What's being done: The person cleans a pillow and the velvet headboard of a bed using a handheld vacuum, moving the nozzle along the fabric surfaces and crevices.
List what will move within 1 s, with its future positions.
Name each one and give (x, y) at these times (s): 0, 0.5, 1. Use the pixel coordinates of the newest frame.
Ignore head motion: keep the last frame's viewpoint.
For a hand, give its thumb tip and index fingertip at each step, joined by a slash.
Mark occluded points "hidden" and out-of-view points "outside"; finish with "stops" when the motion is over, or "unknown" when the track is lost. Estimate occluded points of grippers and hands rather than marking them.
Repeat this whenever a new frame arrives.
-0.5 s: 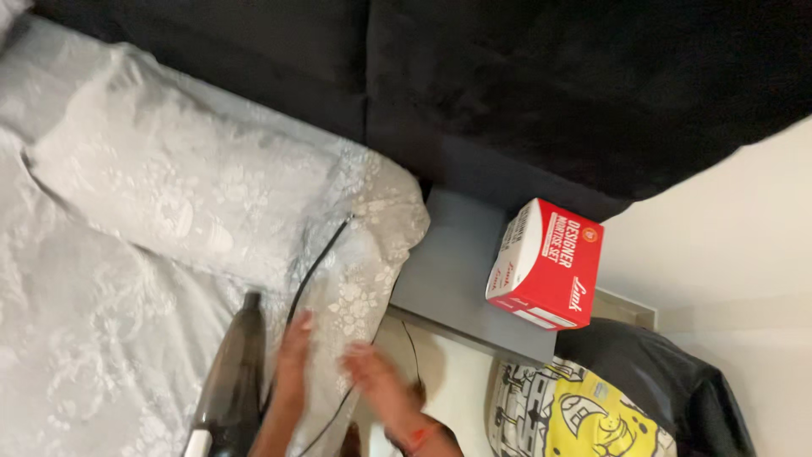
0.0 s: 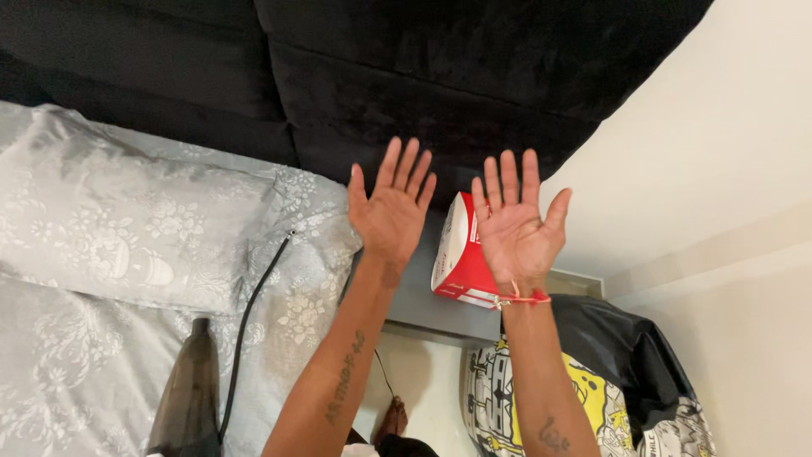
left hand: (352, 169)/(398, 141) (360, 102)/(421, 59) (375, 91)/(443, 43)
right hand: (571, 190)/(527, 150) (622, 164)/(568, 103) (637, 168)/(585, 100)

